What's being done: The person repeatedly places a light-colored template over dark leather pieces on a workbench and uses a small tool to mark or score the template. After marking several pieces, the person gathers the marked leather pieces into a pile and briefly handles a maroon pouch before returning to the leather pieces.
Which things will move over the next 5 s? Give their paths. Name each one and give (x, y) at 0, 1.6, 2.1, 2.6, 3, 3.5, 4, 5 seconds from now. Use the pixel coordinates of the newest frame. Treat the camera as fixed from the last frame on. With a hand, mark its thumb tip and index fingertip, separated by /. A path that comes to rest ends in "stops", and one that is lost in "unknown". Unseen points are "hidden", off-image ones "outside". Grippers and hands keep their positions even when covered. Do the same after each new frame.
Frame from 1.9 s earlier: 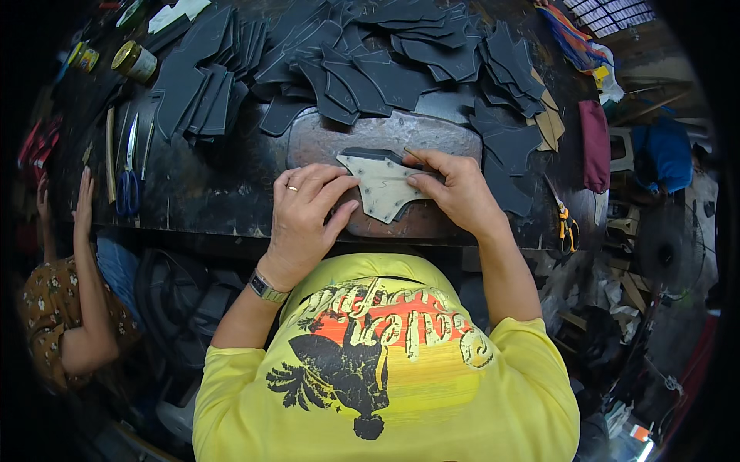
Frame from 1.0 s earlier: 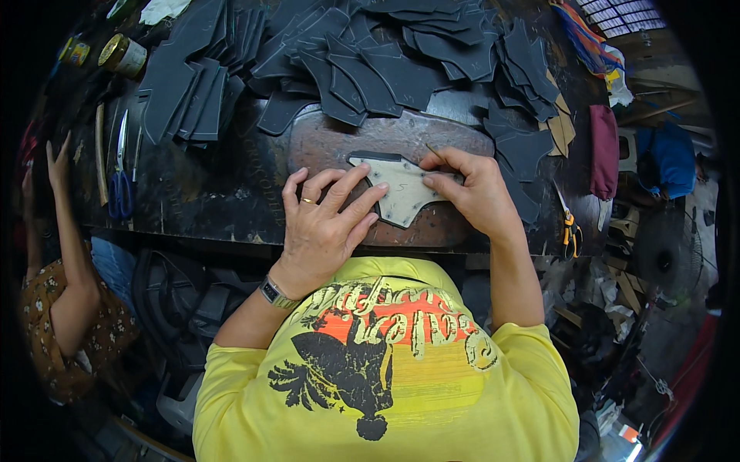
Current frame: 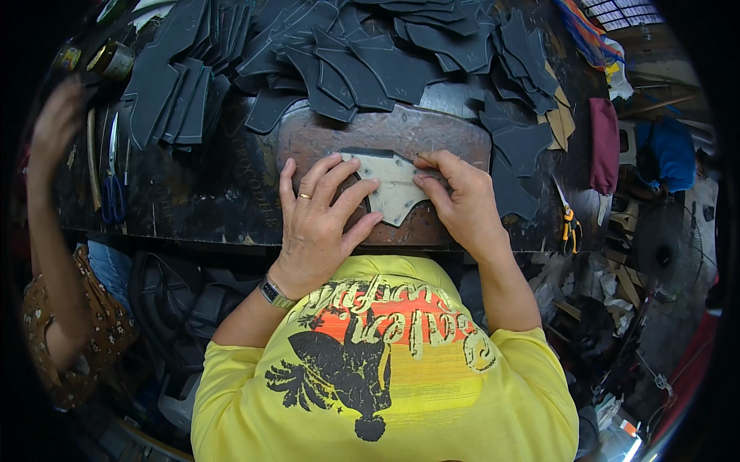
thin brown marking tool: (425, 159) (455, 160) (494, 176) (449, 184) (473, 175) (460, 188) (438, 203) (464, 180)
left hand: (371, 218)/(373, 184) (372, 219)/(389, 184) stops
right hand: (421, 178)/(421, 160) (453, 170)/(451, 162) (477, 176)/(473, 164) (447, 181)/(447, 173) (458, 182)/(456, 175) (442, 189)/(441, 181) (423, 203)/(420, 196) (446, 179)/(445, 170)

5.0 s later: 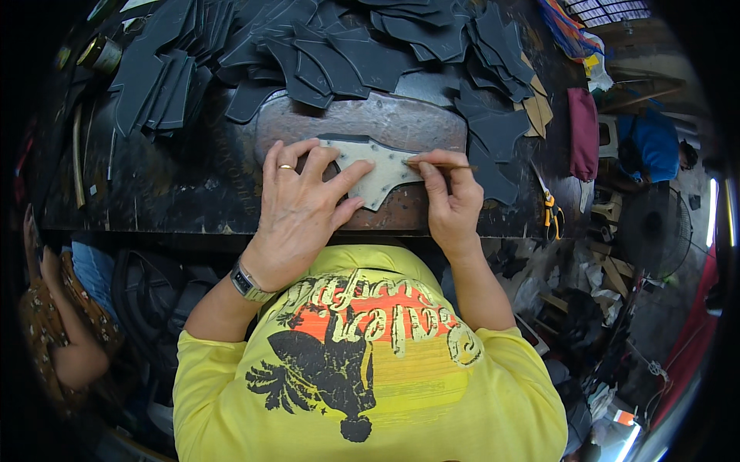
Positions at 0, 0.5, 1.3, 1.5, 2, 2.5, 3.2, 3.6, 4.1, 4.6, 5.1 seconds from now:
light-colored pattern template: (372, 170) (373, 169) (365, 165) (366, 165) (364, 167) (357, 172) (369, 169) (373, 168) (504, 47) (566, 161) (587, 183)
thin brown marking tool: (441, 165) (423, 156) (398, 167) (394, 173) (395, 161) (375, 152) (398, 137) hidden hidden hidden hidden
dark leather piece: (372, 166) (373, 166) (364, 163) (365, 163) (363, 165) (356, 168) (370, 166) (376, 164) (486, 34) (499, 45) (499, 45)
dark leather piece: (493, 177) (493, 177) (493, 177) (493, 177) (493, 177) (493, 177) (493, 177) (493, 177) (493, 177) (493, 177) (516, 170)
left hand: (352, 201)/(366, 167) (351, 200)/(367, 166) (342, 196)/(346, 162) (330, 194)/(339, 170) (327, 198)/(342, 169) (329, 199)/(342, 170) (328, 193)/(337, 167) (316, 191)/(319, 166) (383, 204)/(390, 190) (467, 178)/(486, 150) (507, 179)/(501, 167)
right hand: (423, 165)/(421, 156) (408, 157)/(404, 153) (376, 183)/(370, 176) (373, 188)/(368, 181) (375, 174)/(370, 165) (359, 156)/(357, 148) (397, 141)/(391, 127) (402, 172)/(409, 162) (520, 58)/(525, 58) (566, 185)/(570, 168) (584, 194)/(592, 179)

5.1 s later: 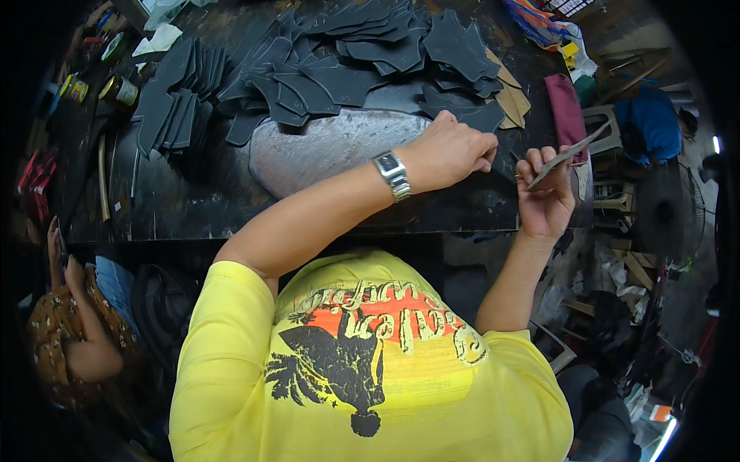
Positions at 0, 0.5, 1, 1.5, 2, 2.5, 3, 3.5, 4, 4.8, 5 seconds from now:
light-colored pattern template: (565, 156) (359, 168) (358, 184) (359, 186) (362, 187) (360, 186) (362, 187) stops
thin brown marking tool: hidden (386, 141) (380, 163) (379, 165) (378, 163) (375, 161) (379, 167) (378, 165) (399, 165) (407, 164) (408, 161)
dark leather piece: (491, 159) (362, 193) (357, 182) (358, 185) (361, 186) (359, 185) (361, 186) stops
left hand: (485, 170)/(478, 160) (337, 161)/(342, 141) (319, 187)/(314, 173) (320, 187)/(320, 169) (335, 219)/(339, 190) (334, 218)/(341, 193) (335, 223)/(343, 198) (343, 226)/(348, 197) (352, 221)/(356, 195) (349, 223)/(360, 194) (349, 224)/(362, 193)
right hand: (564, 168)/(570, 151) (382, 157)/(379, 144) (382, 171)/(376, 158) (381, 173)/(376, 160) (382, 171)/(378, 159) (382, 170)/(377, 158) (382, 174)/(377, 163) (382, 173)/(375, 161) (410, 172)/(408, 164) stops

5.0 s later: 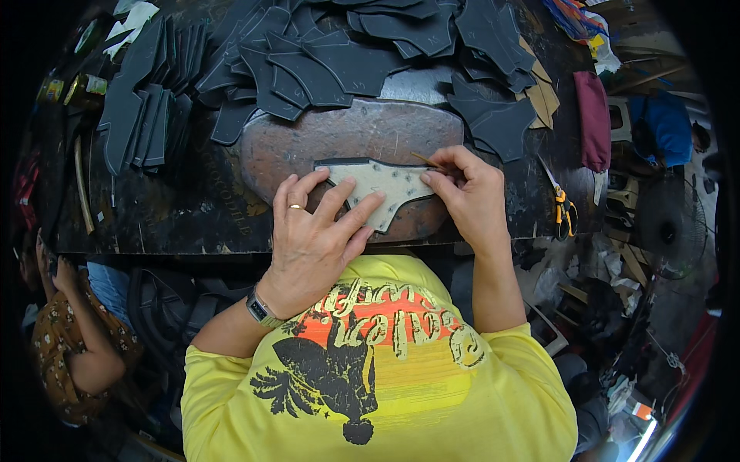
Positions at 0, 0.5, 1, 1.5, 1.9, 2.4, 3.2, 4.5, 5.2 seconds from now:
thin brown marking tool: (428, 159) (423, 165) (427, 164) (365, 160) (365, 159) (406, 148) (471, 166) (470, 182) (430, 191)
left hand: (360, 231)/(376, 199) (361, 230)/(378, 198) (363, 231)/(380, 197) (366, 231)/(377, 198) (365, 230)/(377, 199) (365, 230)/(385, 189) (362, 224)/(383, 185) (363, 225)/(383, 186) (364, 220)/(390, 182)
right hand: (428, 175)/(432, 162) (428, 175)/(431, 163) (432, 171)/(428, 159) (365, 164)/(358, 151) (371, 164)/(360, 153) (403, 152)/(396, 141) (468, 167)/(465, 156) (452, 182)/(445, 174) (432, 192)/(424, 186)

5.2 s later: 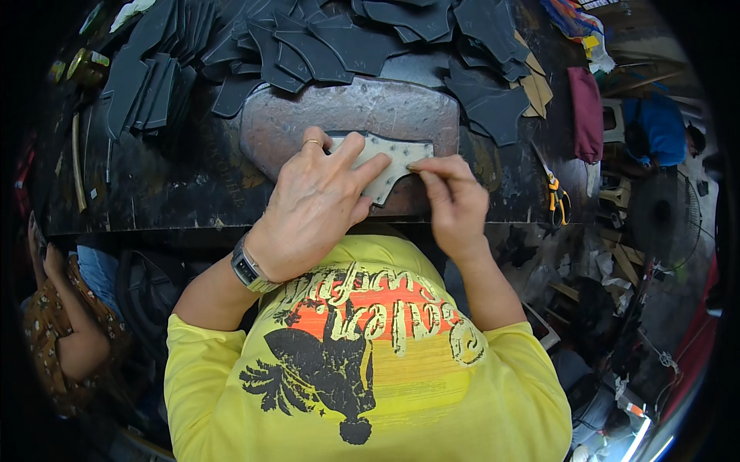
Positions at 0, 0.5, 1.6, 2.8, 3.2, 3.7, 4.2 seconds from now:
thin brown marking tool: (425, 170) (415, 201) (474, 148) (442, 153) (442, 144) (410, 160) (402, 159)
left hand: (359, 197)/(387, 158) (362, 197)/(382, 160) (361, 199)/(383, 160) (362, 204)/(382, 166) (364, 199)/(382, 162) (356, 201)/(360, 169) (336, 202)/(346, 177)
right hand: (427, 171)/(420, 165) (393, 203)/(391, 197) (453, 147)/(447, 139) (429, 155)/(422, 150) (411, 145)/(404, 140) (396, 164)/(389, 160) (382, 172)/(375, 171)

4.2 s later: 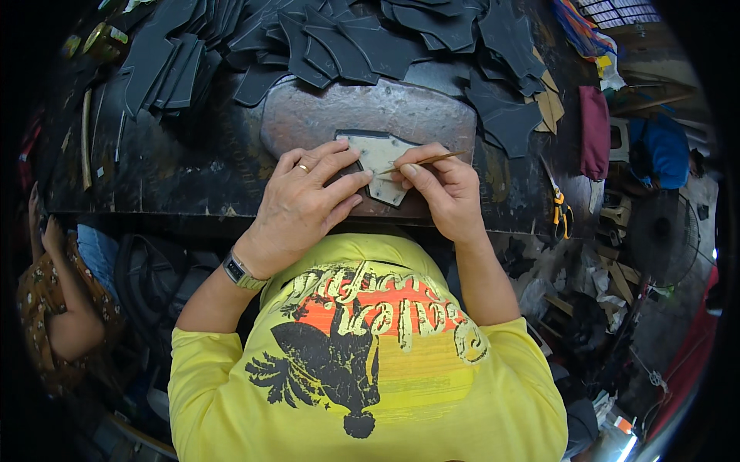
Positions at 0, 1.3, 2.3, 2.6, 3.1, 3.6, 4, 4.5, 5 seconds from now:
light-colored pattern template: (384, 163) (390, 163) (512, 32) (558, 83) (588, 155) (372, 153) stops
thin brown marking tool: (419, 163) (363, 151) hidden hidden hidden (396, 130) (387, 121) (389, 130) (392, 131)
dark leather piece: (384, 161) (389, 161) (503, 34) (512, 37) stops
dark leather piece: (509, 122) (509, 122) (509, 122) (507, 124) (469, 145) (362, 154) (368, 142) (367, 148) (366, 149)
left hand: (350, 200)/(362, 176) (349, 200)/(361, 177) (468, 159)/(469, 134) (477, 127)/(471, 103) (442, 128)/(433, 119) (321, 146)/(317, 108) (325, 138)/(325, 113) (327, 169)/(341, 143) (331, 176)/(348, 148)
right hand: (399, 174)/(392, 172) (361, 144)/(354, 140) (529, 38)/(528, 36) (568, 102)/(567, 90) (583, 171)/(589, 156) (396, 141)/(395, 125) (393, 135)/(391, 118) (392, 143)/(390, 125) (393, 142)/(391, 126)

